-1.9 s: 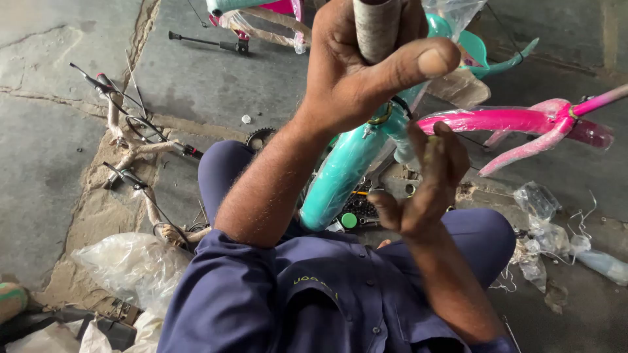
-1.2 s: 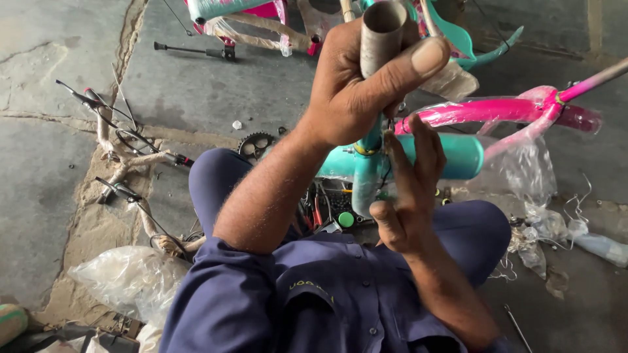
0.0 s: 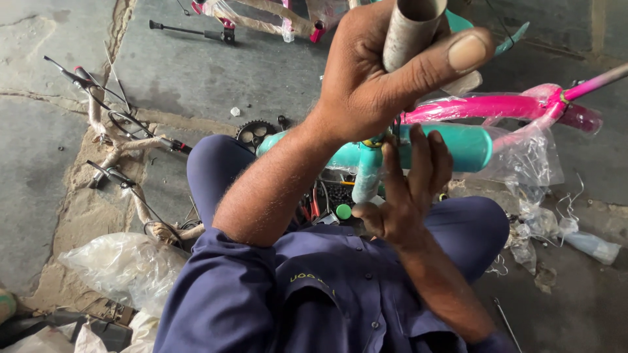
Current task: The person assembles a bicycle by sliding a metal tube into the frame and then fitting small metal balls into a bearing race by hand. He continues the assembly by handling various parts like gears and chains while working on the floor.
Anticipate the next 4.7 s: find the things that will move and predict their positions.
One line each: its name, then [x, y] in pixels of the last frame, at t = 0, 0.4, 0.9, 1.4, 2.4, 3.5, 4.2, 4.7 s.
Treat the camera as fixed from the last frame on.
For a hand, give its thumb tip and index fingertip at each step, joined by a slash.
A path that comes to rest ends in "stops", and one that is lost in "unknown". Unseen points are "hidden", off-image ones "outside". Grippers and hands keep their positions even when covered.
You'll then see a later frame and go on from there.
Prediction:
teal bicycle fork with mudguard and metal steerer tube: [372, 147] [362, 129] [367, 135] [375, 146] [371, 145] [369, 148] [352, 144] [318, 142]
left hand: [472, 56]/[451, 62] [446, 39]/[447, 24] [427, 91]/[402, 79] [438, 129]/[405, 104] [445, 109]/[412, 90] [441, 106]/[411, 84] [439, 66]/[432, 42] [404, 46]/[368, 59]
right hand: [357, 211]/[389, 137] [398, 184]/[433, 133] [504, 186]/[414, 130] [455, 157]/[368, 115] [437, 167]/[373, 120] [346, 192]/[396, 115] [354, 223]/[384, 123] [395, 217]/[448, 129]

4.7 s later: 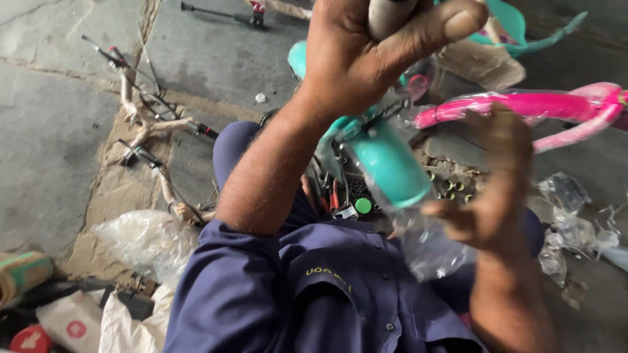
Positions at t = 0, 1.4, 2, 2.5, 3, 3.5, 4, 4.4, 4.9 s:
teal bicycle fork with mudguard and metal steerer tube: [353, 125] [323, 85] [347, 92] [349, 97] [349, 100] [346, 93] [345, 92] [345, 91] [339, 89]
left hand: [460, 21]/[417, 36] [360, 95]/[341, 103] [373, 128]/[354, 130] [372, 137]/[355, 136] [367, 146]/[356, 134] [368, 120]/[352, 128] [366, 115]/[352, 123] [364, 113]/[350, 121] [361, 107]/[345, 118]
right hand: [428, 209]/[499, 118] [403, 179]/[430, 120] [368, 173]/[400, 109] [385, 174]/[368, 122] [398, 172]/[379, 111] [402, 210]/[399, 131] [398, 176]/[389, 116] [396, 195]/[394, 112] [353, 169]/[364, 120]

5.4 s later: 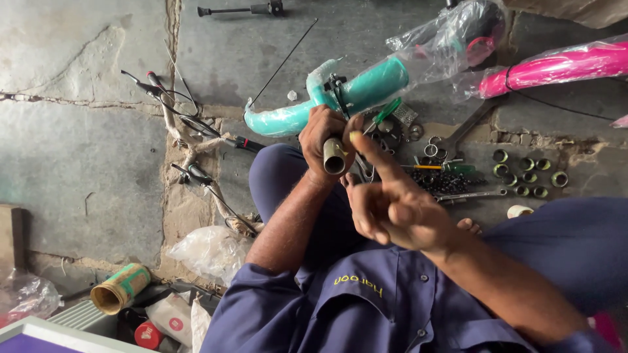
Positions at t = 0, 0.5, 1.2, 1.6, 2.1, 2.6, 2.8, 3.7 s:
teal bicycle fork with mudguard and metal steerer tube: [326, 101] [326, 102] [323, 101] [324, 102] [328, 100] [324, 99] [323, 98] [339, 55]
left hand: [360, 115]/[343, 132] [356, 114]/[341, 132] [354, 113]/[339, 130] [357, 113]/[342, 128] [360, 113]/[345, 126] [361, 107]/[343, 124] [362, 108]/[343, 124] [320, 5]/outside
right hand: [393, 213]/[349, 140] [355, 206]/[377, 120] [341, 211]/[367, 126] [353, 206]/[381, 122] [362, 188]/[381, 111] [365, 219]/[357, 143] [376, 202]/[350, 127] outside

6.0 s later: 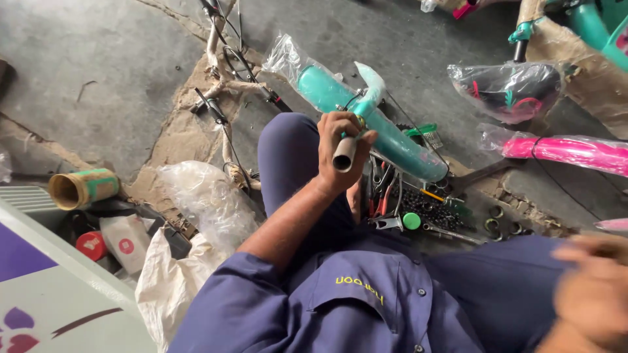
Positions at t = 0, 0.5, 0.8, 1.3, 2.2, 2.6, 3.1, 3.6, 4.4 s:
teal bicycle fork with mudguard and metal steerer tube: [361, 113] [353, 107] [350, 103] [352, 105] [391, 106] [398, 100] [389, 89] [391, 88] [397, 87]
left hand: [376, 134]/[359, 132] [380, 135]/[360, 125] [377, 143]/[359, 127] [380, 139]/[363, 124] [389, 143]/[397, 122] [392, 132]/[396, 107] [389, 120]/[386, 102] [394, 107]/[385, 90] [411, 100]/[389, 82]

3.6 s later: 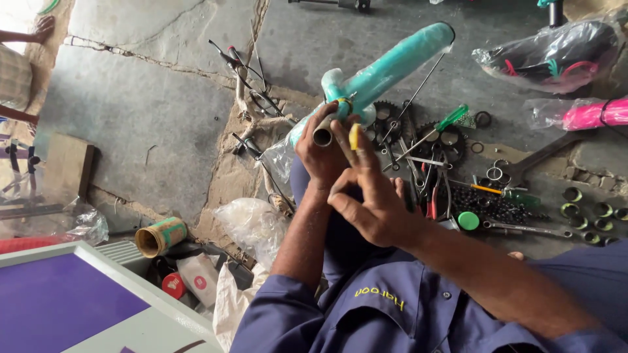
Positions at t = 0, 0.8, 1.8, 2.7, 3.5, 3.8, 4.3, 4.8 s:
left hand: [349, 118]/[335, 106] [362, 108]/[337, 99] [355, 106]/[341, 95] [379, 117]/[362, 100] [382, 122]/[365, 103] [381, 122]/[365, 102] [382, 122]/[367, 103] [386, 123]/[368, 103]
right hand: [341, 187]/[370, 116] [342, 174]/[356, 111] [346, 170]/[398, 100] [390, 171]/[384, 129] [396, 162]/[385, 130] [395, 171]/[391, 126] [386, 165]/[360, 114] [387, 160]/[400, 76]

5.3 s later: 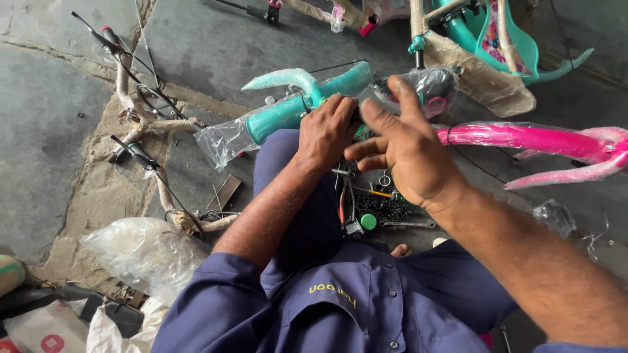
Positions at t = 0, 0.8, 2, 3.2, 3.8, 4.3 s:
left hand: [357, 122]/[353, 102] [359, 121]/[359, 104] [358, 120]/[351, 98] [357, 121]/[352, 103] [354, 118]/[347, 98] [363, 109]/[354, 99]
right hand: [366, 117]/[391, 82] [390, 118]/[399, 82] [373, 159]/[388, 122] [385, 157]/[391, 131] [377, 157]/[400, 112] [379, 159]/[405, 116]

